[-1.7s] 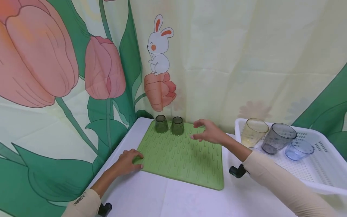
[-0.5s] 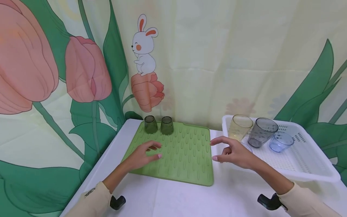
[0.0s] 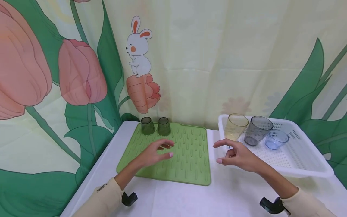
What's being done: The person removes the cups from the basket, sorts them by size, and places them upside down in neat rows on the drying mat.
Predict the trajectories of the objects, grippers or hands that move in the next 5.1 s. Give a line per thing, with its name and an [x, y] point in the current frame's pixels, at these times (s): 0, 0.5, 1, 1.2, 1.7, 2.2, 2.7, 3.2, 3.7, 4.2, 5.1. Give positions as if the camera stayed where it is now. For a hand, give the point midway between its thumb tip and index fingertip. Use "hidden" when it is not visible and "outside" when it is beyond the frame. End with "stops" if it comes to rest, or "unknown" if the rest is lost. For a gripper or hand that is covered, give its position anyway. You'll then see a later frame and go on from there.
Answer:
clear blue cup: [238, 150] [238, 150] [238, 150] [238, 150] [240, 151] [241, 151] [249, 142] [239, 144] [234, 147] [231, 146] [228, 147]
left hand: [176, 150] [187, 148] [196, 146] [201, 146] [211, 148] [219, 147] [222, 143] [229, 144] [229, 147] [226, 143] [218, 142]
right hand: [219, 155] [237, 150] [247, 147] [245, 149] [242, 152] [242, 152] [248, 143] [237, 147] [232, 149] [227, 151] [229, 153]

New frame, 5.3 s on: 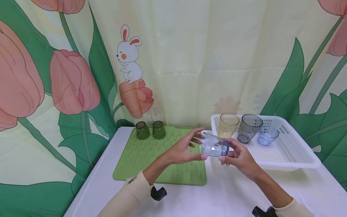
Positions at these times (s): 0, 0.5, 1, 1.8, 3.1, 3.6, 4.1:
clear blue cup: [214, 145] [212, 147] [210, 149] [199, 146] [177, 134] [174, 133] [173, 132]
left hand: [209, 142] [208, 145] [205, 149] [192, 151] [148, 166] [134, 168] [129, 172]
right hand: [222, 149] [222, 147] [220, 147] [206, 141] [179, 130] [175, 129] [175, 128]

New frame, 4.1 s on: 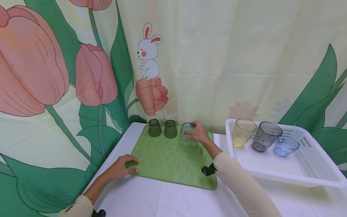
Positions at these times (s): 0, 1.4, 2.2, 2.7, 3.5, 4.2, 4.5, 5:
left hand: [140, 168] [136, 171] [137, 170] [144, 165] [166, 152] [184, 147] [189, 146] [198, 146]
right hand: [188, 129] [188, 127] [190, 124] [192, 128] [203, 144] [230, 152] [249, 150] [281, 139]

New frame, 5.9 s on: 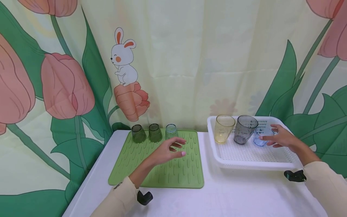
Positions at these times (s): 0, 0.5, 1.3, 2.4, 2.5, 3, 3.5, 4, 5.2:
clear blue cup: [262, 137] [262, 138] [262, 142] [228, 151] [225, 152] [214, 159] [212, 162] [213, 164] [208, 165]
left hand: [188, 148] [193, 148] [200, 147] [211, 150] [212, 151] [215, 159] [214, 161] [214, 161] [205, 162]
right hand: [270, 132] [268, 135] [266, 139] [233, 151] [229, 153] [218, 161] [216, 164] [208, 173] [217, 169]

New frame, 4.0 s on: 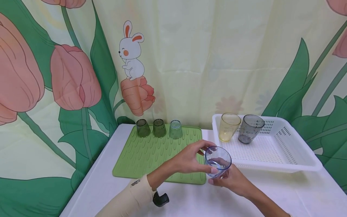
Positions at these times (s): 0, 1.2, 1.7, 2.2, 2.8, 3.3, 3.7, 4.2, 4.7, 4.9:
clear blue cup: [217, 162] [213, 162] [209, 160] [202, 160] [196, 136] [195, 131] [193, 130] stops
left hand: [218, 159] [209, 159] [205, 161] [200, 162] [179, 161] [166, 163] [158, 164] [149, 165] [143, 167] [141, 167]
right hand: [211, 170] [221, 167] [220, 159] [211, 156] [202, 131] [198, 126] [195, 124] stops

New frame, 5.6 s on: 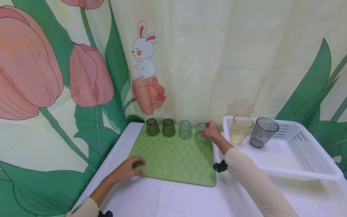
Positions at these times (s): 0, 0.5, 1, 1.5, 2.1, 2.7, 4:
left hand: [147, 167] [147, 170] [147, 171] [149, 168] [160, 157] [174, 148] [201, 139]
right hand: [204, 129] [204, 128] [205, 126] [212, 127] [225, 139] [246, 142] [275, 128]

